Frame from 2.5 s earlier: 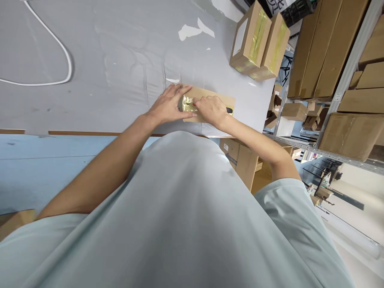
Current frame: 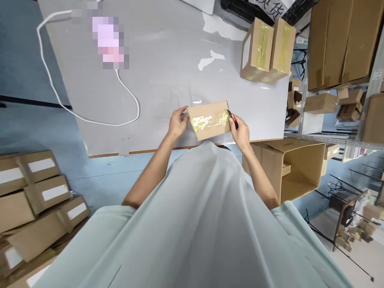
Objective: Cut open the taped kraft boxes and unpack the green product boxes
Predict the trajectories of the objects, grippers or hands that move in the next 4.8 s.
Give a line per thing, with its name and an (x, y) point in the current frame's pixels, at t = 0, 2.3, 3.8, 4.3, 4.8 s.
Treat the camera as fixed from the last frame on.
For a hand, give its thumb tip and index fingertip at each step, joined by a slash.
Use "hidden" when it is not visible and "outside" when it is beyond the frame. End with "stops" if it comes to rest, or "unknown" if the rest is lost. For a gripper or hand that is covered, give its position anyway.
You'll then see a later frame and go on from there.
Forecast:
taped kraft box: (209, 121) (210, 119) (207, 113) stops

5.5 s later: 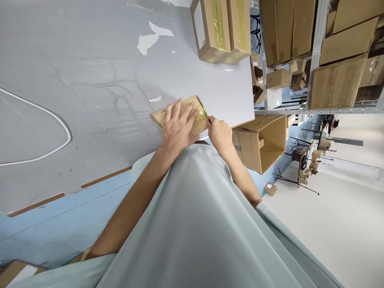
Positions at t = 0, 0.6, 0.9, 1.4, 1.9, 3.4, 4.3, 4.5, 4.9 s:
taped kraft box: (181, 117) (185, 119) (182, 124) (170, 121) (190, 110) (188, 108) (182, 108) (185, 110) (173, 112)
red and black utility knife: (209, 121) (219, 131) (210, 114) (201, 115) (220, 101) (201, 107) (215, 105) (217, 106) (218, 112)
left hand: (204, 131)/(203, 109) (205, 134)/(203, 115) (194, 128)/(186, 116) (151, 133)/(125, 122) unknown
right hand: (211, 122)/(210, 121) (220, 132)/(218, 131) (206, 107)/(204, 113) (197, 109)/(198, 118) (219, 103)/(215, 102) (189, 112)/(190, 111) (214, 105)/(208, 105) (218, 108)/(214, 108) (212, 104)/(212, 109)

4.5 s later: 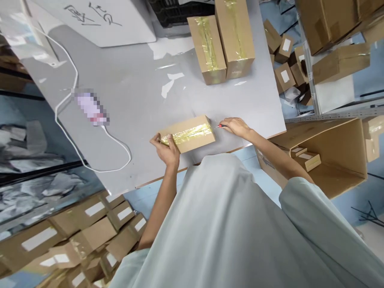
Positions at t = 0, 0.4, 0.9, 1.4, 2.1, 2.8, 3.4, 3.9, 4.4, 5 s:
taped kraft box: (188, 135) (181, 137) (197, 133) (199, 136) (200, 131) (202, 133) (197, 133) (195, 131) (200, 133) (202, 133)
red and black utility knife: (223, 126) (225, 132) (216, 124) (215, 127) (189, 148) (196, 156) (225, 134) (218, 125) (219, 124) (230, 133)
left hand: (170, 135)/(161, 133) (154, 140)/(147, 140) (187, 138)/(188, 142) (182, 136)/(182, 132) (181, 134)/(180, 132) (180, 134)/(181, 131) (215, 135)/(211, 122) (220, 137)/(212, 120) (224, 141)/(216, 122) (224, 144)/(214, 124)
right hand: (222, 128)/(221, 128) (217, 125)/(218, 129) (213, 126)/(211, 120) (213, 132)/(213, 123) (189, 151)/(187, 143) (195, 164)/(193, 156) (223, 138)/(222, 125) (215, 128)/(216, 114) (214, 131)/(218, 122) (231, 134)/(231, 125)

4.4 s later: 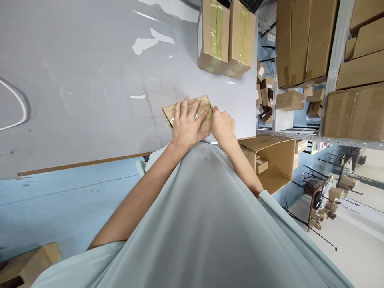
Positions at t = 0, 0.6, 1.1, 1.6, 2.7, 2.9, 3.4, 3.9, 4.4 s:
taped kraft box: (189, 115) (197, 115) (166, 130) (173, 122) (178, 121) (182, 124) (181, 126) (182, 127) (179, 123)
red and black utility knife: (213, 112) (220, 124) (219, 117) (220, 126) stops
left hand: (213, 130)/(209, 110) (212, 133)/(207, 111) (150, 145)/(129, 128) (133, 121)/(138, 122) (172, 139)/(171, 128) (170, 134)/(162, 127) (167, 136)/(163, 131) (177, 132)/(180, 124) (175, 138)/(179, 124)
right hand: (207, 117)/(211, 111) (221, 125)/(221, 118) (213, 120)/(215, 115) (196, 122)/(196, 117) (201, 123)/(194, 106) (213, 128)/(207, 116) (196, 137)/(194, 130) (196, 139)/(192, 120) (195, 138)/(191, 117)

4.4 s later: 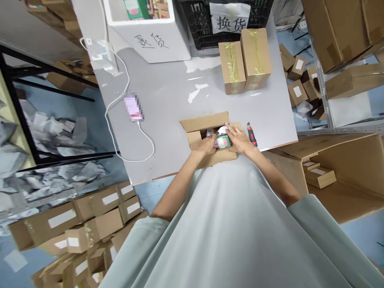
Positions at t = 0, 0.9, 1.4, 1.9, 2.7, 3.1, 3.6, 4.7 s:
taped kraft box: (211, 140) (209, 140) (198, 160) stops
green and pink product box: (220, 142) (212, 141) (214, 134) (207, 144) (202, 132) (208, 124) (207, 118) (206, 122)
left hand: (214, 151)/(217, 139) (211, 143)/(216, 131) (209, 137)/(210, 108) (185, 133)/(189, 120) (191, 119)/(179, 107) (196, 122)/(181, 104) (214, 145)/(207, 133) (210, 152)/(203, 136)
right hand: (229, 149)/(223, 132) (226, 148)/(224, 122) (230, 128)/(228, 111) (228, 134)/(224, 137) (222, 145)/(223, 128) (214, 148)/(219, 122) (214, 146)/(216, 119) (212, 130)/(216, 106)

